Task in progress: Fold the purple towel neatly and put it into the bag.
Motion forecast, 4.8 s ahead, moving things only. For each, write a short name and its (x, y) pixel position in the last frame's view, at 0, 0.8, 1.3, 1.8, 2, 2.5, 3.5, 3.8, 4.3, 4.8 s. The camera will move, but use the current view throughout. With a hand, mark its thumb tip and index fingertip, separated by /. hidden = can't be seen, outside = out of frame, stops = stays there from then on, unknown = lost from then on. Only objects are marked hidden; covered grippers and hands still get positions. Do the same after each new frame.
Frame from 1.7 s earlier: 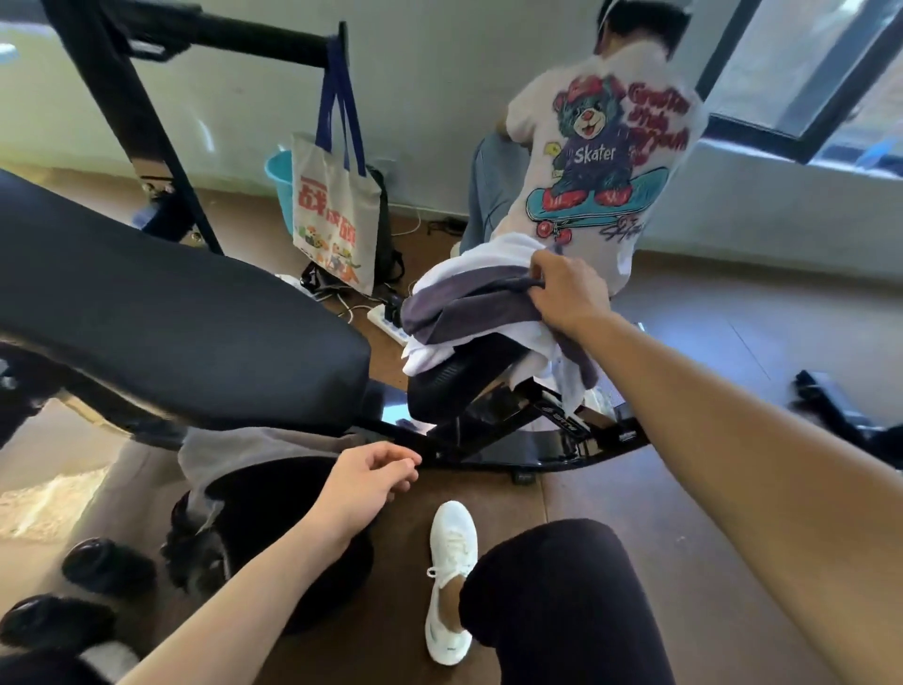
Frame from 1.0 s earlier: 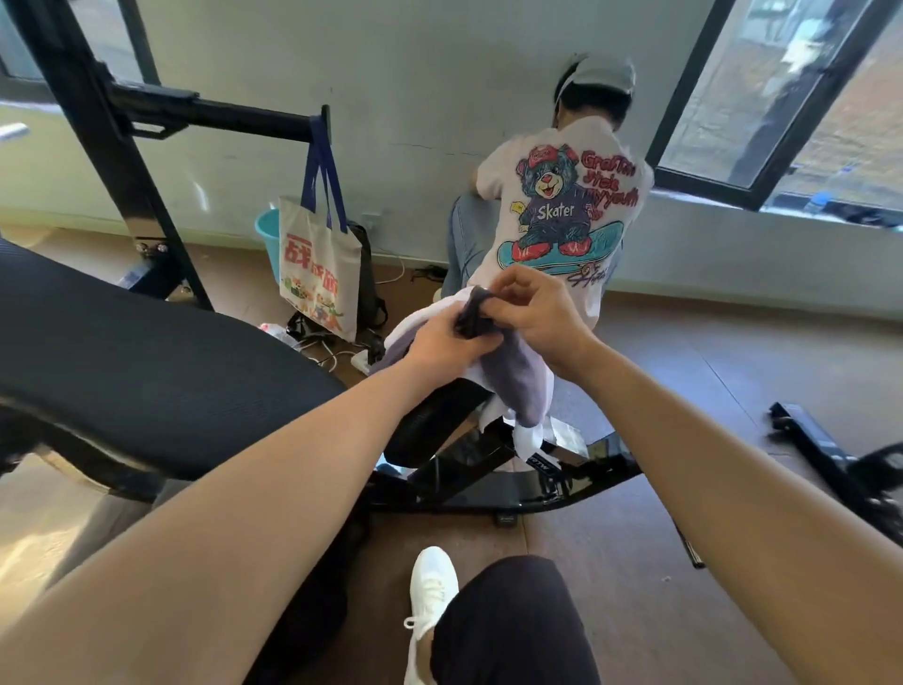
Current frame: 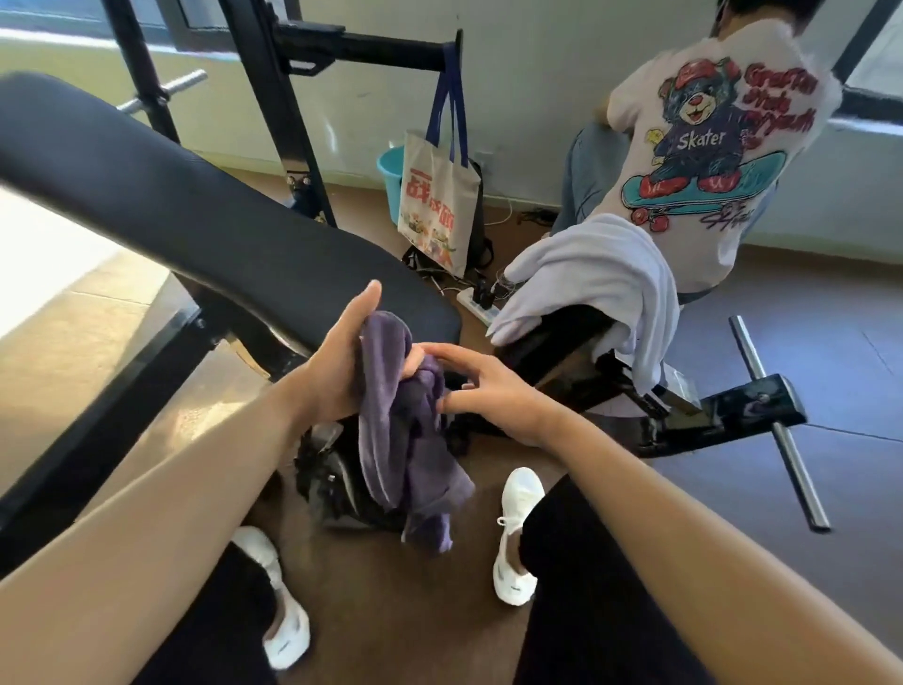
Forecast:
purple towel: (404, 424) (362, 544) (358, 522) (354, 509) (380, 540) (386, 533) (370, 550) (378, 567) (402, 557) (428, 530)
left hand: (397, 289)/(412, 359) (227, 514)/(258, 491) (196, 531)/(205, 509) (216, 479)/(226, 490) (252, 466)/(266, 484) (379, 517)/(386, 493) (363, 503)/(371, 491) (374, 513)/(384, 495) (373, 520)/(386, 512) (392, 534)/(392, 538)
right hand: (441, 409)/(417, 361) (436, 526)/(452, 522) (478, 461)/(496, 487) (476, 468)/(473, 480) (441, 469)/(435, 488) (396, 491)/(382, 490) (386, 519)/(390, 511) (383, 513)/(390, 505) (399, 488)/(394, 490) (435, 464)/(428, 460)

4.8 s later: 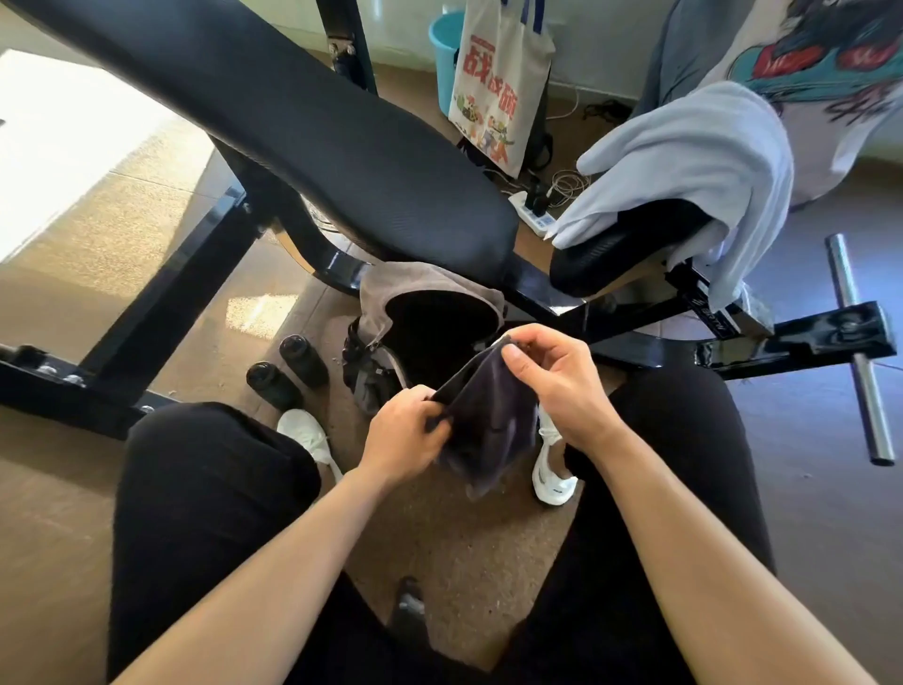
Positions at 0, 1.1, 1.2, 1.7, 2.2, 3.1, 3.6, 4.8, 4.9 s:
purple towel: (487, 417) (447, 390) (447, 390) (438, 420) (435, 440) (458, 432) (494, 410) (497, 390) (500, 392)
left hand: (448, 419)/(446, 423) (333, 376)/(315, 355) (329, 378)/(322, 373) (351, 377)/(351, 393) (427, 402)/(427, 408) (425, 426)/(428, 417) (481, 443)/(467, 416) (397, 452)/(428, 432) (394, 451)/(424, 435)
right hand: (504, 351)/(497, 346) (559, 323)/(552, 324) (558, 326)/(553, 325) (520, 350)/(525, 352) (439, 406)/(439, 399) (480, 380)/(484, 374) (514, 359)/(517, 349) (575, 324)/(576, 322) (573, 326)/(574, 323)

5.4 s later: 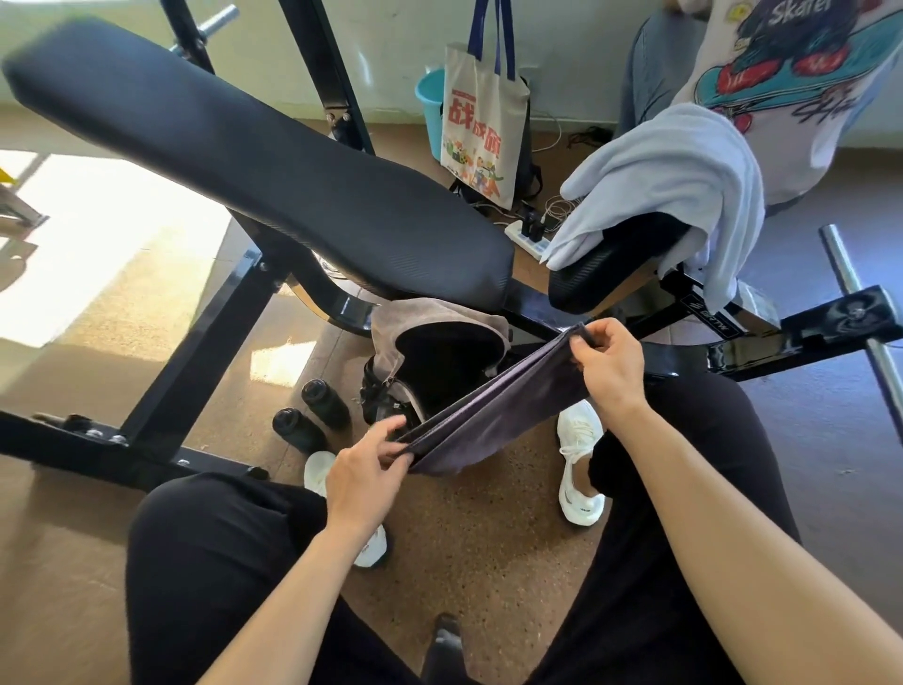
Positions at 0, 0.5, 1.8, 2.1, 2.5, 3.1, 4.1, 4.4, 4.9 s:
purple towel: (497, 410) (496, 406) (474, 436) (468, 447) (453, 458) (463, 430) (447, 416) (437, 431) (462, 428)
left hand: (409, 454)/(404, 426) (400, 442)/(404, 428) (371, 427)/(387, 434) (379, 433)/(395, 440) (428, 432)/(452, 434) (416, 413)/(411, 398) (418, 407)/(418, 405) (411, 414)/(396, 418) (449, 431)/(453, 402)
right hand: (575, 338)/(576, 336) (568, 333)/(571, 330) (562, 352)/(565, 354) (528, 370)/(534, 377) (451, 437)/(460, 435) (471, 409)/(484, 403) (471, 422)/(468, 400) (454, 455)/(450, 365) (465, 467)/(451, 418)

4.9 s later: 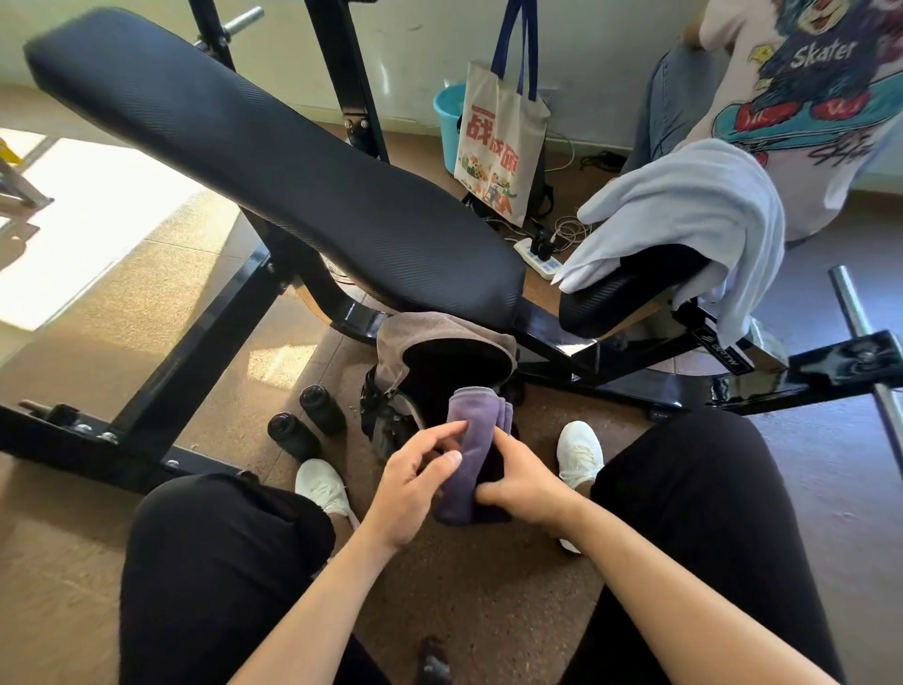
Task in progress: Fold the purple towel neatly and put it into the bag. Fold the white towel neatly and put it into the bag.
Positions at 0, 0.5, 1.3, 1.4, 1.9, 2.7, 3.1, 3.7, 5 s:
purple towel: (473, 452) (479, 442) (462, 475) (460, 484) (458, 444) (448, 394) (441, 400) (445, 399) hidden
black and grey backpack: (437, 373) (437, 373) (437, 373) (437, 373) (437, 373) (432, 378) (428, 373) (432, 367) (456, 385)
left hand: (461, 456)/(465, 424) (466, 453)/(446, 401) (468, 511)/(471, 435) (464, 508)/(474, 440) (437, 462)/(453, 415) (408, 338)/(417, 319) (397, 335)/(415, 321) (400, 334)/(423, 312) (574, 307)/(594, 302)
right hand: (472, 493)/(460, 440) (484, 421)/(472, 413) (472, 492)/(436, 430) (478, 487)/(434, 433) (470, 457)/(467, 430) (476, 405)/(450, 396) (452, 420)/(432, 408) (448, 413)/(438, 406) (701, 270)/(751, 253)

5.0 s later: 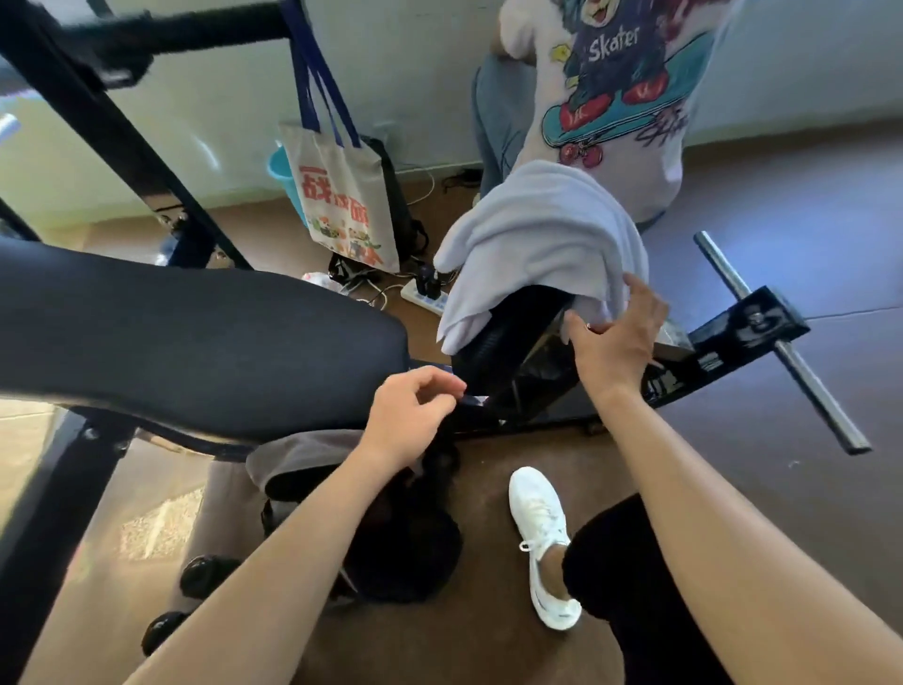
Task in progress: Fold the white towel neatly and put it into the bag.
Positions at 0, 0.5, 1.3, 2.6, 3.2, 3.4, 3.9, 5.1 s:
white towel: (547, 237) (538, 252) (455, 259) (428, 579) (446, 556) (446, 578) (388, 617) (399, 566)
left hand: (448, 401)/(466, 392) (564, 249)/(556, 198) (366, 183)/(378, 184) (278, 657)/(289, 659) outside/(336, 681) outside outside/(302, 663) (180, 684)/outside
right hand: (571, 310)/(615, 278) (553, 303)/(557, 304) (540, 325)/(560, 279) (369, 635)/(396, 645) (416, 621)/(417, 611) (413, 633)/(437, 598) outside/(333, 677) (378, 610)/(390, 600)

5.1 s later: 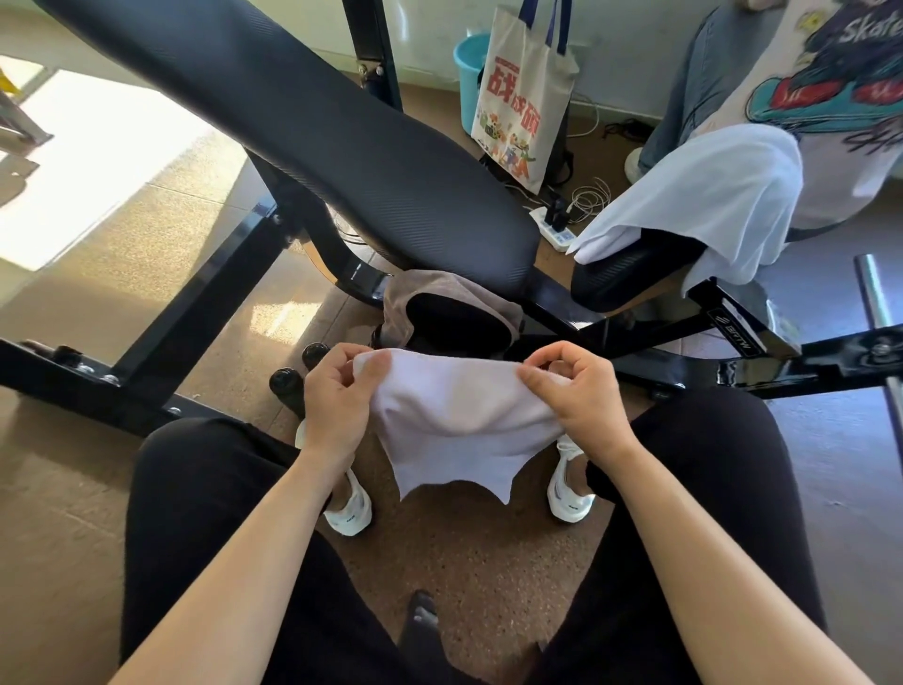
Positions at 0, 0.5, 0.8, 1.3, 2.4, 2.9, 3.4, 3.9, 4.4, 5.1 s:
white towel: (459, 417) (475, 465) (506, 415) (546, 374) (478, 488) (481, 483) (503, 463) (512, 424) (514, 458) (516, 418)
left hand: (385, 350)/(384, 356) (459, 385)/(452, 374) (485, 444)/(483, 429) (398, 465)/(397, 476) (468, 410)/(479, 437) (472, 412)/(491, 425) (476, 454)/(478, 435) (493, 442)/(487, 430) (492, 433)/(474, 457) (447, 438)/(415, 456)
right hand: (518, 366)/(526, 365) (455, 381)/(461, 389) (518, 304)/(518, 318) (690, 232)/(679, 250) (482, 445)/(474, 438) (499, 417)/(500, 425) (540, 399)/(526, 387) (551, 398)/(543, 369) (518, 411)/(516, 403) (595, 355)/(595, 338)

